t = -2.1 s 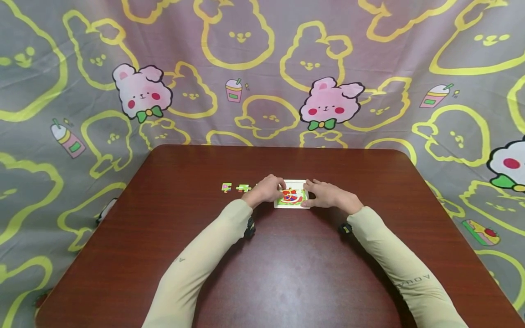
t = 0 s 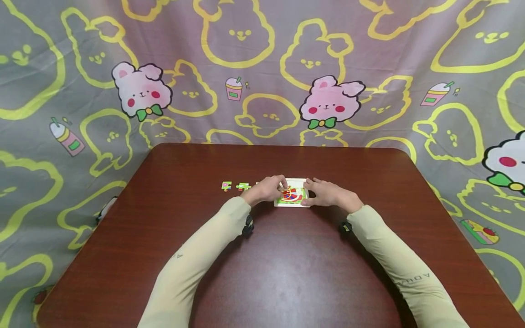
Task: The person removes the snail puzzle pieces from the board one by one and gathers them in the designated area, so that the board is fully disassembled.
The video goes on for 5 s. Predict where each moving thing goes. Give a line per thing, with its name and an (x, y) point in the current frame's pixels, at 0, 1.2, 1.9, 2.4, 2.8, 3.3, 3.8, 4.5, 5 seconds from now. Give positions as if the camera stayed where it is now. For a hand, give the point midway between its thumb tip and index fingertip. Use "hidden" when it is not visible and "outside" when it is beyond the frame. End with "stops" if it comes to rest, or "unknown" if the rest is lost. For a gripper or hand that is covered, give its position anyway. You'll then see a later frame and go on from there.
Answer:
green and red jigsaw edge piece: (284, 190) (276, 185) (256, 187) (239, 191) (231, 195) (227, 198) stops
left hand: (283, 192) (276, 183) (255, 185) (240, 188) (232, 193) (227, 197) (223, 197) (224, 194) (233, 188)

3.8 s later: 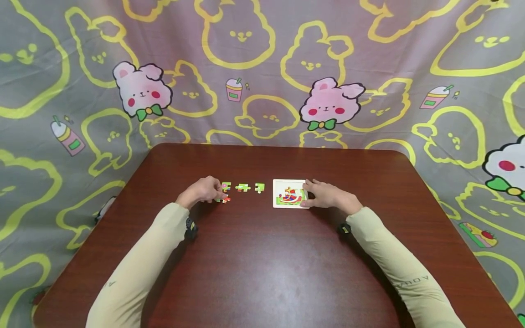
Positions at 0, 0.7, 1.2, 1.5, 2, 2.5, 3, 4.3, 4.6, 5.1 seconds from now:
left hand: (222, 197) (223, 194) (233, 189) (242, 185) (259, 183) (277, 185) (289, 190) stops

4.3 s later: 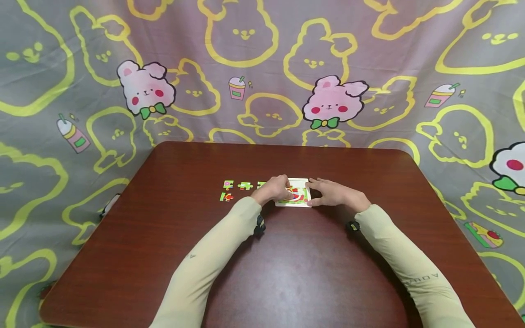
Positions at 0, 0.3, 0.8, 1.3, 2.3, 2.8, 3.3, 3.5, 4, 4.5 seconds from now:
red and multicolored jigsaw piece: (294, 191) (294, 191) (294, 191) (293, 190) (295, 189) (294, 189) (282, 185) (276, 184) (263, 183) (252, 188)
left hand: (291, 193) (291, 192) (292, 191) (291, 189) (292, 190) (293, 190) (283, 186) (279, 183) (265, 181) (255, 185)

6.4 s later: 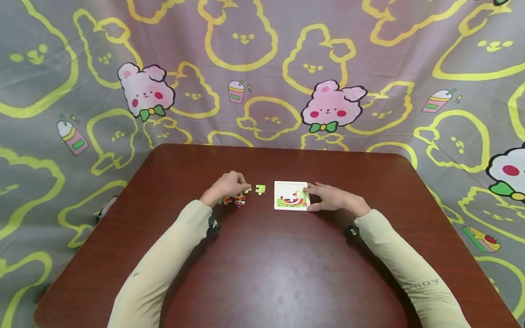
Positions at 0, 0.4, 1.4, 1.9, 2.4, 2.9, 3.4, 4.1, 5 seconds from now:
green and white jigsaw edge piece: (301, 195) (301, 195) (301, 195) (301, 195) (301, 195) (301, 195) (301, 193) (289, 190) (270, 192)
left hand: (247, 189) (257, 185) (290, 187) (296, 190) (299, 194) (298, 196) (298, 193) (287, 185) (267, 189)

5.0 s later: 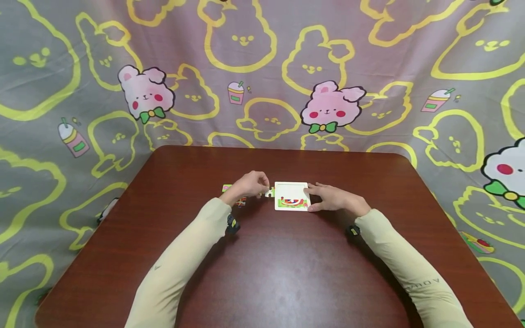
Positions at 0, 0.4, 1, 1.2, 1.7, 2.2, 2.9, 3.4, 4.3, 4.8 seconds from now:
green and white jigsaw edge piece: (270, 192) (265, 197) (260, 202) stops
left hand: (268, 189) (263, 194) (258, 199) (257, 199) (259, 194) (275, 191) (287, 199) (285, 204) (286, 202) (287, 196)

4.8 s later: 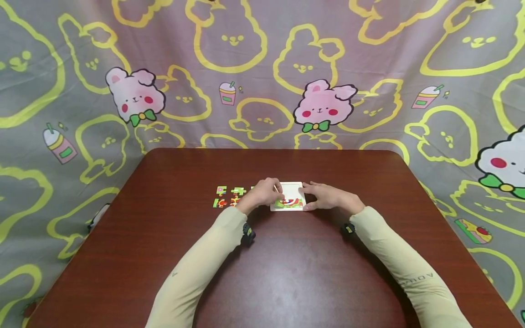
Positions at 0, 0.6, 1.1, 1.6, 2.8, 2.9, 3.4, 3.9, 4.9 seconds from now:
green jigsaw corner piece: (278, 199) (263, 200) (250, 201) (228, 205) (217, 215) stops
left hand: (282, 196) (265, 193) (251, 195) (230, 199) (219, 209) (218, 210) (219, 203) (239, 197) (278, 191)

